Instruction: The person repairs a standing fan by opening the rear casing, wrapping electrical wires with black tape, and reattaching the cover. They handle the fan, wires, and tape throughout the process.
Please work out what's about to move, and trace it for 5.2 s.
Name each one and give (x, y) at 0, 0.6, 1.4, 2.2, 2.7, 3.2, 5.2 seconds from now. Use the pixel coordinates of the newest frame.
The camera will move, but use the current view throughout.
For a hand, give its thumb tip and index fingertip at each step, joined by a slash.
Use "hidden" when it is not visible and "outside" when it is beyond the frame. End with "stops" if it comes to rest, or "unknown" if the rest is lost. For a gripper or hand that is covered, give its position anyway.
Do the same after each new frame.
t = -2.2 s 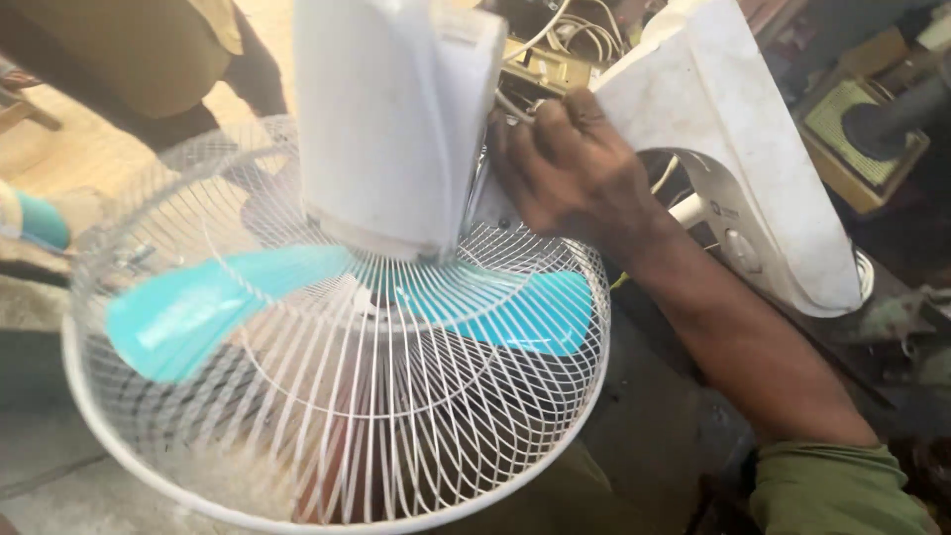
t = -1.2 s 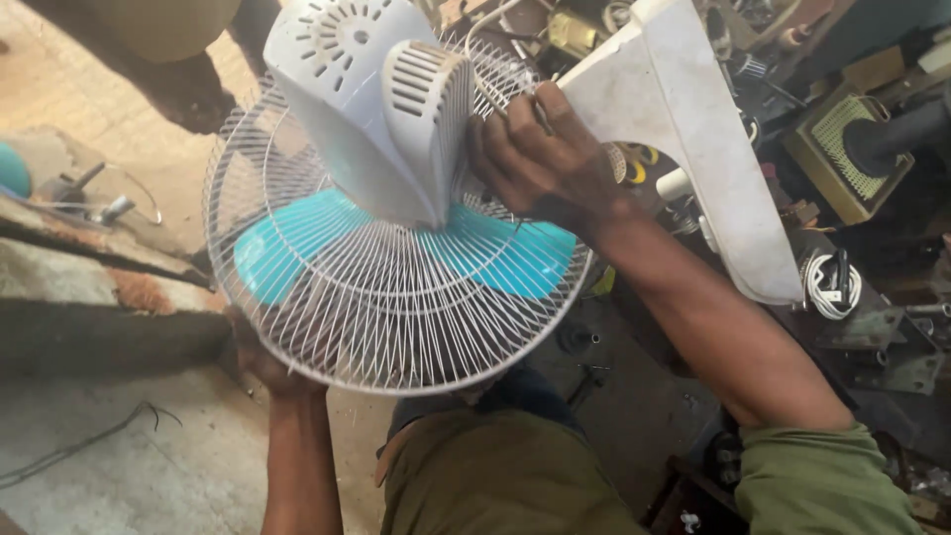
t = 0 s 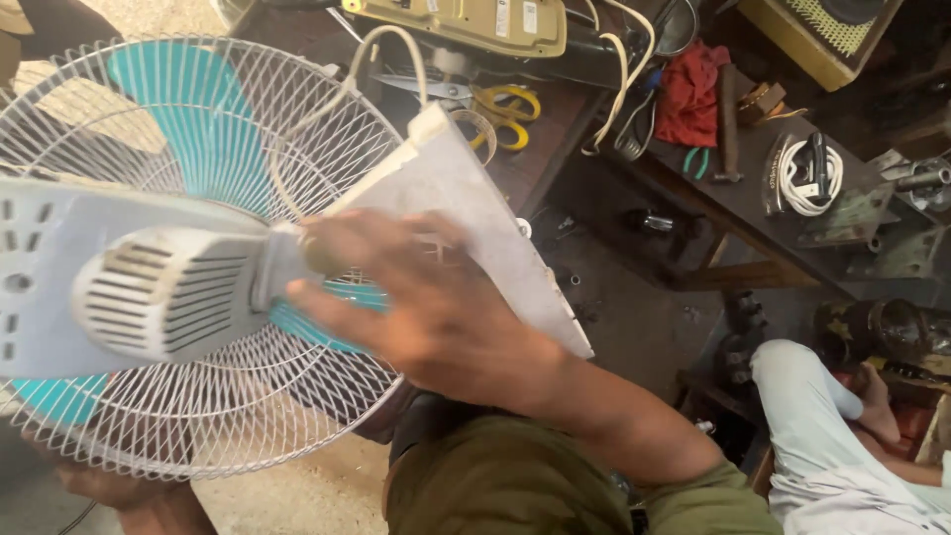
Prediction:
white fan with blue blades: (260, 275) (274, 263) (253, 349) (291, 304) (355, 266) (282, 340) hidden
white cylindrical capacitor with wires: hidden hidden (552, 242) (543, 285) (511, 295) (486, 303) (486, 303)
left hand: (71, 422)/(68, 376) (510, 358)/(386, 321) (533, 400)/(406, 386) (550, 343)/(557, 337) (492, 365)/(491, 342) (387, 402)/(377, 392) unknown
right hand: (364, 313)/(332, 284) (515, 371)/(468, 196) (582, 261)/(539, 232) (558, 285)/(533, 249) (515, 308)/(494, 300) (565, 209)/(555, 200) outside

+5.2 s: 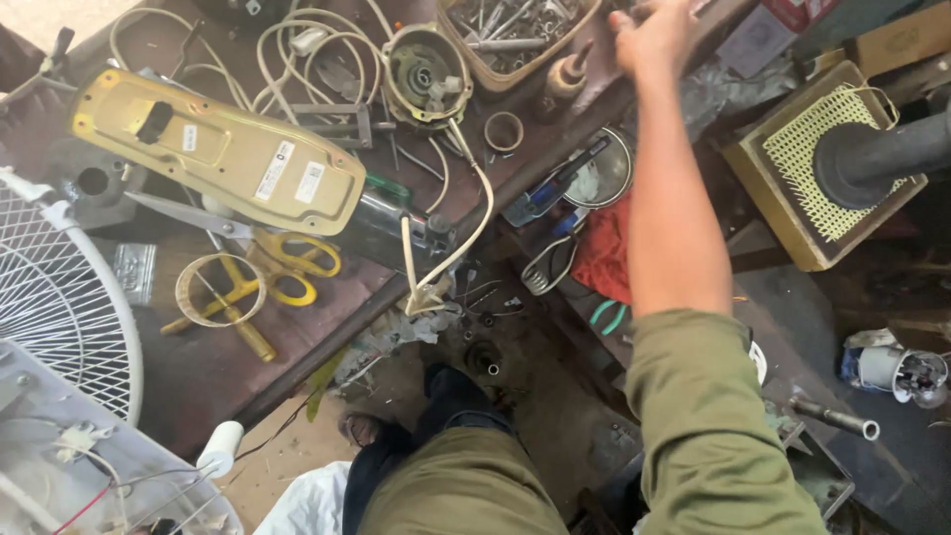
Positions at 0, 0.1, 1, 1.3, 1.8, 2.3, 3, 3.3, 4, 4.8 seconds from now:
white fan with blue blades: hidden (67, 384) outside outside outside outside outside outside outside outside
roll of black electrical tape: hidden hidden (412, 454) outside (302, 512) (156, 469) outside outside (31, 489) (59, 496)
right hand: (620, 6)/(656, 1) (652, 18)/(672, 1) (424, 476)/(406, 446) (377, 530)/(348, 525) (329, 525)/(304, 526) (179, 503)/(157, 478) outside outside (83, 512)/(54, 503) (129, 480)/(58, 518)

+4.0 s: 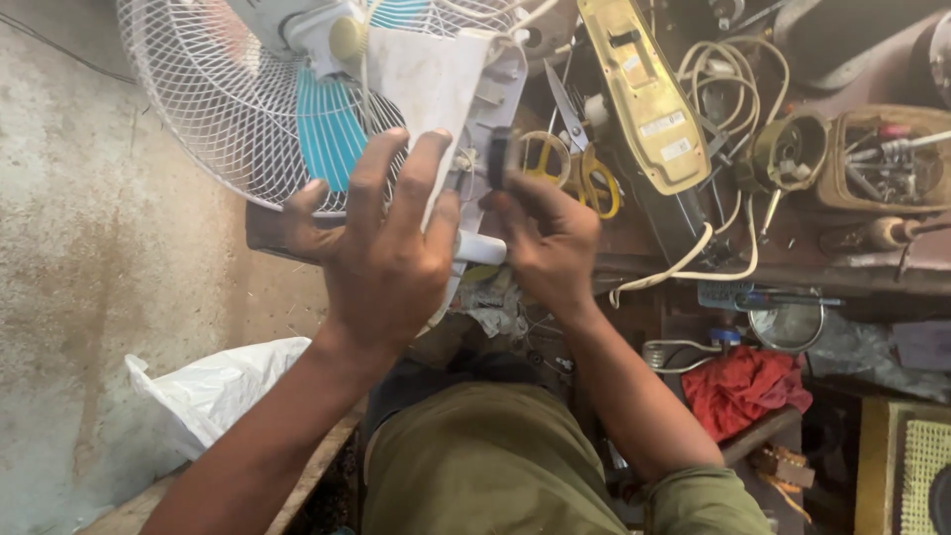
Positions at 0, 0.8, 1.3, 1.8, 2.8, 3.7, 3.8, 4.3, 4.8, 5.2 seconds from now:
roll of black electrical tape: (501, 158) (486, 176) (491, 187) (500, 205) (480, 204) (490, 231) (493, 225) (495, 189) (493, 183) (486, 222)
left hand: (442, 189)/(439, 217) (450, 178)/(445, 184) (463, 180)/(437, 217) (461, 189)/(443, 213) (441, 177)/(441, 210) (441, 196)/(427, 211) (438, 204)/(425, 217) (436, 216)/(430, 221) (462, 191)/(445, 221) (443, 193)/(433, 208)
right hand: (493, 198)/(494, 177) (501, 210)/(488, 186) (506, 214)/(497, 194) (498, 232)/(506, 207) (477, 194)/(491, 180) (492, 231)/(486, 225) (498, 194)/(499, 201) (508, 184)/(502, 191) (481, 215)/(493, 196) (490, 258)/(489, 236)

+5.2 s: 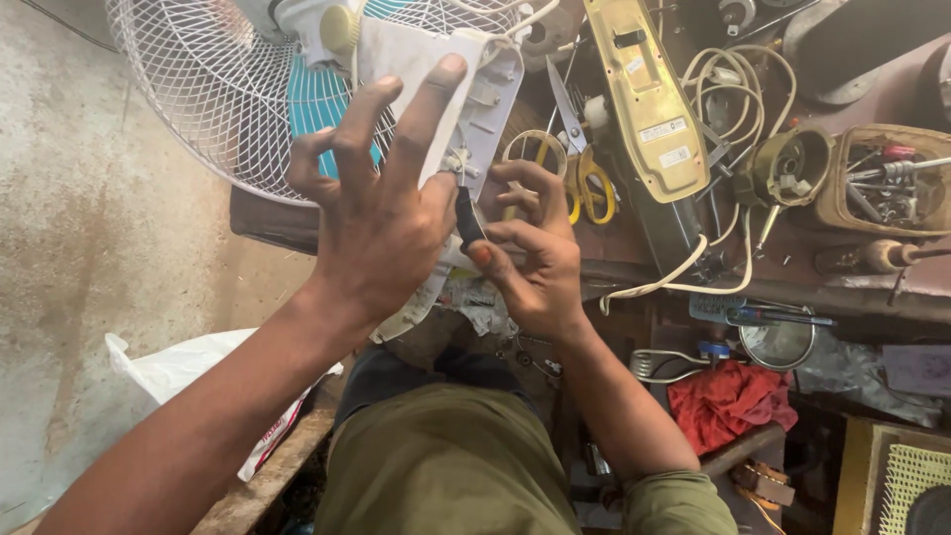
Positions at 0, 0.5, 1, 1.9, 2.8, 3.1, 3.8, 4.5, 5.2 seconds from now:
white fan with blue blades: (330, 67) (331, 60) (328, 68) (335, 61) (335, 64) (325, 68) (331, 68) (351, 48) (327, 73)
roll of black electrical tape: (470, 220) (487, 194) (484, 233) (494, 239) (488, 223) (479, 219) (509, 426) (523, 391) (553, 131)
left hand: (427, 187)/(417, 202) (444, 196)/(431, 196) (449, 199)/(432, 202) (445, 206)/(452, 201) (460, 198)/(453, 204) (450, 185)/(449, 172) (491, 188)/(491, 171) (477, 216)/(486, 185) (454, 192)/(449, 184)
right hand: (471, 256)/(472, 235) (482, 227)/(481, 206) (491, 279)/(477, 228) (513, 272)/(489, 235) (496, 225)/(489, 194) (490, 207)/(480, 194) (516, 418)/(476, 408) (509, 432)/(511, 423) (513, 186)/(526, 159)

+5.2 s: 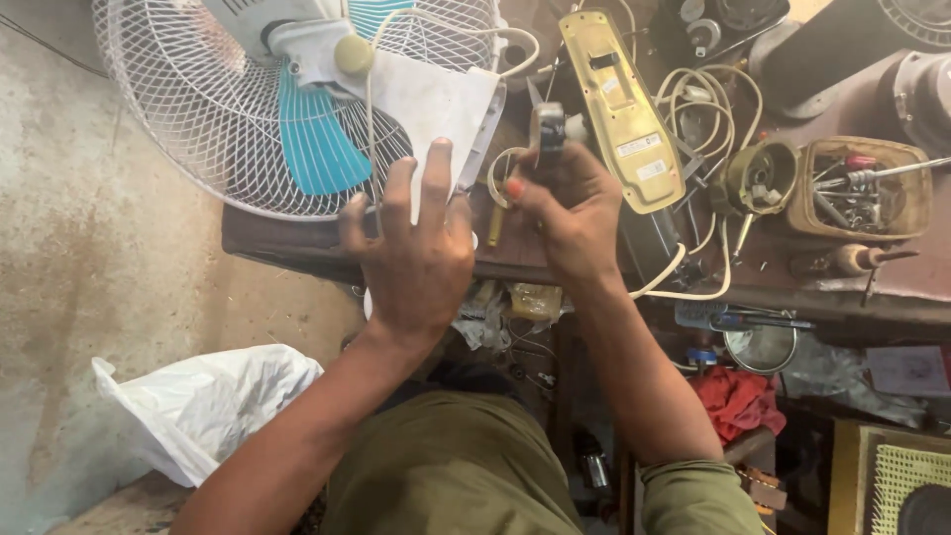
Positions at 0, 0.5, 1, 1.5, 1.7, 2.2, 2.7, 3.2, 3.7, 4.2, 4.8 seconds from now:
white fan with blue blades: (334, 82) (350, 69) (354, 68) (369, 72) (380, 72) (370, 78) (372, 89) (365, 84) (359, 84) (346, 95) (351, 84)
roll of black electrical tape: (548, 134) (496, 160) (504, 150) (512, 208) (494, 189) (483, 183) (492, 191) (498, 218) (486, 223) (481, 222) (496, 225)
left hand: (456, 193)/(450, 186) (458, 189)/(453, 190) (462, 186)/(456, 203) (458, 205)/(451, 208) (467, 201)/(464, 204) (458, 191)/(448, 208) (467, 191)/(445, 218) (474, 210)/(463, 201) (456, 201)/(444, 216) (454, 200)/(438, 217) (449, 231)/(448, 206)
right hand: (512, 186)/(523, 161) (483, 205)/(497, 169) (477, 180)/(490, 159) (500, 222)/(486, 236) (488, 214)/(488, 203) (477, 220)/(486, 194) (490, 233)/(498, 203) (499, 242)/(500, 228) (485, 205)/(488, 199) (474, 259)/(490, 230) (509, 232)/(488, 213)

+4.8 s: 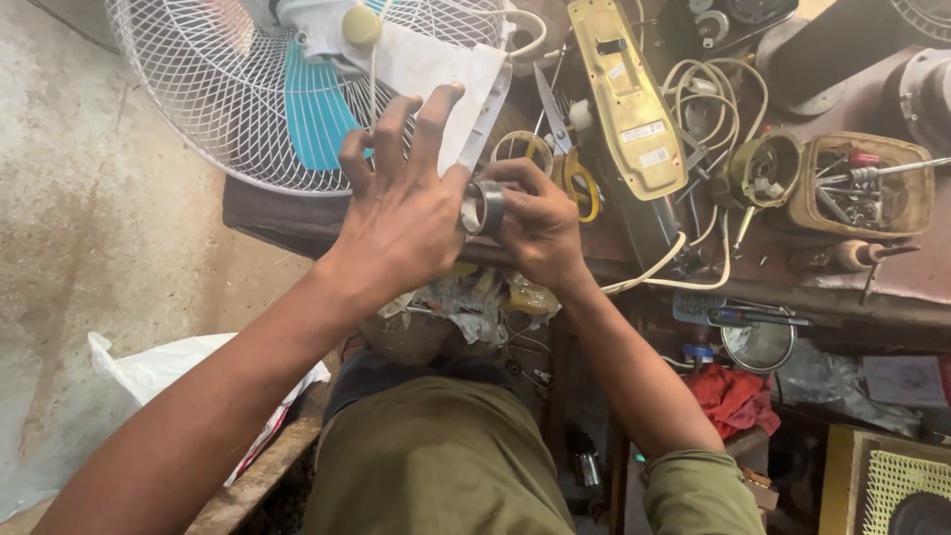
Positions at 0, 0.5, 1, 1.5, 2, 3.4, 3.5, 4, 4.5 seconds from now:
roll of black electrical tape: (483, 208) (481, 172) (493, 165) (494, 177) (497, 190) (501, 179) (500, 184) (494, 212) (491, 170)
left hand: (437, 212)/(436, 188) (441, 182)/(435, 187) (464, 170)/(446, 186) (470, 192)/(454, 192) (484, 217)/(456, 172) (461, 180)/(439, 200) (467, 182)/(447, 194) (471, 187)/(452, 189) (439, 207)/(442, 191)
right hand: (496, 216)/(475, 195) (483, 184)/(482, 174) (478, 195)/(483, 180) (477, 210)/(486, 194) (485, 213)/(495, 203) (489, 203)/(495, 189) (486, 208)/(492, 194) (496, 237)/(498, 225) (486, 204)/(493, 187)

